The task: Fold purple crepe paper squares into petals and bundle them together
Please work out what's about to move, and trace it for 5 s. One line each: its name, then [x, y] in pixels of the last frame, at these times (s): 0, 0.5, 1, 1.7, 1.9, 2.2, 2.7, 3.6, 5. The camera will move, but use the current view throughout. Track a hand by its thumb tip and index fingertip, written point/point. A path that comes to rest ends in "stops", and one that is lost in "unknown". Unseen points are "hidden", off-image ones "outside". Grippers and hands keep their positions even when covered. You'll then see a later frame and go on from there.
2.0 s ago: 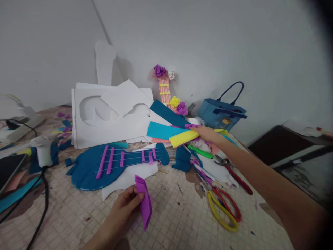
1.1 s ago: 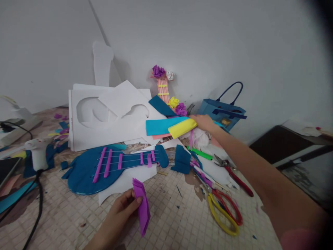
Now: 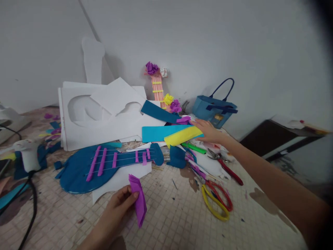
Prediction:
bundle of folded purple crepe paper petals: [138, 200] [139, 200] [139, 199] [139, 200] [141, 201] [134, 206] [91, 213] [90, 214] [94, 209]
rounded white foam scrap: [209, 164] [209, 164] [209, 163] [233, 147] [213, 169] [213, 169] hidden hidden hidden
stack of white foam boards with guitar cutout: [103, 115] [103, 115] [103, 115] [103, 115] [103, 115] [103, 115] [101, 114] [107, 113] [104, 95]
left hand: [141, 192]/[139, 194] [141, 194]/[139, 193] [142, 194]/[140, 193] [142, 194]/[140, 195] [142, 195]/[140, 198] [136, 199]/[131, 204] [92, 207]/[92, 210] [89, 212]/[90, 216] [92, 214]/[89, 218]
right hand: [197, 138]/[192, 123] [223, 164]/[223, 151] [213, 163]/[215, 158] [246, 151]/[244, 151] [237, 158]/[238, 159] [194, 146]/[193, 144] [111, 141]/[95, 131] [115, 139]/[95, 128] [112, 121]/[85, 111]

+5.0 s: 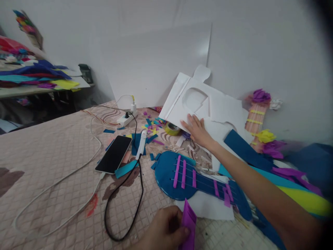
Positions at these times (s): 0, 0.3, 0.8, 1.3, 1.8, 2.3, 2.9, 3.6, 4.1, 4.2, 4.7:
bundle of folded purple crepe paper petals: [189, 226] [189, 224] [189, 229] [188, 237] [188, 239] [190, 247] outside outside stops
stack of white foam boards with guitar cutout: [206, 112] [206, 112] [204, 118] [198, 128] stops
blue paper guitar with purple frets: [190, 178] [190, 178] [190, 178] [190, 178] [188, 187] stops
black smartphone: [114, 154] [114, 154] [114, 154] [114, 154] [114, 154] [114, 154] [113, 155] [107, 154] stops
left hand: [193, 233]/[180, 230] [193, 236]/[181, 231] [193, 238]/[181, 233] [189, 238]/[182, 234] [191, 237]/[182, 233] [196, 249]/[185, 242] outside outside outside outside outside
right hand: [193, 134]/[182, 121] [193, 133]/[181, 120] [188, 139]/[180, 125] [193, 155]/[188, 149] [195, 179]/[188, 169] [183, 177]/[176, 174] [119, 166]/[109, 159] [123, 165]/[125, 157] [121, 161]/[124, 153] stops

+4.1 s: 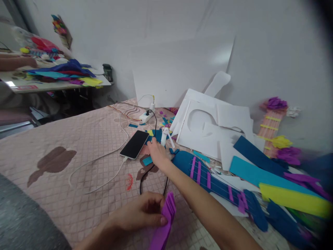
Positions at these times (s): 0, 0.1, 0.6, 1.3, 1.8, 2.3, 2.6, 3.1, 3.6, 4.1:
bundle of folded purple crepe paper petals: [166, 220] [167, 221] [166, 221] [167, 223] outside outside outside outside outside outside
small clear wire spool: hidden hidden hidden [182, 173] [245, 248] hidden hidden hidden hidden hidden
left hand: [169, 225]/[167, 222] [169, 225]/[167, 223] [169, 225]/[166, 222] [173, 223]/[167, 221] outside/[221, 242] outside/[249, 246] outside outside outside outside/[248, 248]
right hand: [147, 151]/[148, 145] [146, 151]/[147, 145] [146, 151]/[148, 144] [190, 173]/[186, 175] outside outside/[253, 249] outside outside outside outside/[251, 248]

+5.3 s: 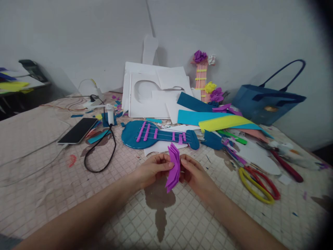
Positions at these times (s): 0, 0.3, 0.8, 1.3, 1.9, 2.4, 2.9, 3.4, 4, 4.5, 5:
bundle of folded purple crepe paper petals: [174, 168] [174, 169] [172, 164] [168, 163] [173, 167] [174, 170] [176, 168] stops
left hand: [176, 165]/[173, 164] [176, 166]/[173, 165] [175, 162]/[170, 161] [172, 161]/[165, 159] [176, 165]/[170, 163] [176, 168]/[168, 165] [178, 169]/[170, 165] [178, 167]/[170, 163] [177, 166]/[171, 156] [179, 167]/[175, 163] [176, 164]/[174, 162]
right hand: [181, 159]/[180, 167] [179, 162]/[179, 167] [186, 156]/[185, 157] [178, 173]/[178, 169] [178, 163]/[174, 162] [178, 164]/[176, 162] [181, 165]/[185, 158] [183, 162]/[184, 158] [178, 164]/[181, 162] [177, 165]/[181, 168] [182, 161]/[183, 164]

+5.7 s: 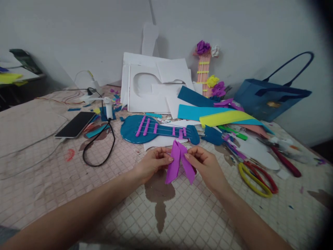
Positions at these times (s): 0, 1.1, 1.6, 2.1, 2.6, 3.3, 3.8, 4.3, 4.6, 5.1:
bundle of folded purple crepe paper petals: [177, 160] [175, 163] [175, 164] [175, 163] [174, 163] [170, 158] [168, 157] [168, 154] [172, 158] [168, 159]
left hand: [176, 160]/[174, 153] [177, 160]/[173, 156] [177, 160]/[174, 156] [176, 158]/[169, 154] [177, 159]/[171, 158] [173, 153]/[169, 155] [171, 150]/[168, 155] [171, 150]/[169, 153] [176, 156]/[173, 155] [175, 155]/[172, 156]
right hand: [185, 154]/[188, 158] [181, 159]/[183, 159] [181, 161]/[183, 159] [181, 160]/[184, 158] [181, 161]/[183, 158] [176, 166]/[176, 146] [173, 170]/[174, 146] [180, 159]/[180, 146] [179, 154]/[177, 150] [184, 161]/[180, 142]

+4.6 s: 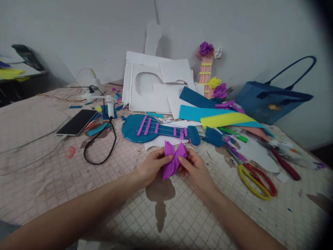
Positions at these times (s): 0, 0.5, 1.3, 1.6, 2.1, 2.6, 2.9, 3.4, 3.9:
bundle of folded purple crepe paper petals: [173, 158] [169, 159] [168, 160] [165, 159] [163, 157] [166, 155] [167, 156] [168, 159] [170, 156]
folded purple crepe paper piece: hidden [187, 173] hidden hidden [180, 171] stops
left hand: [177, 156]/[174, 155] [176, 155]/[173, 155] [171, 151]/[173, 151] [167, 148]/[168, 148] [167, 146]/[169, 147] [167, 145]/[170, 144] [169, 145]/[172, 146] [166, 143]/[170, 147] [169, 145]/[176, 145]
right hand: [180, 155]/[178, 150] [185, 161]/[181, 143] [169, 175]/[173, 147] [167, 176]/[168, 150] [177, 168]/[173, 149] [176, 168]/[173, 150] [174, 162]/[174, 161] [172, 164]/[175, 170] [180, 155]/[180, 164]

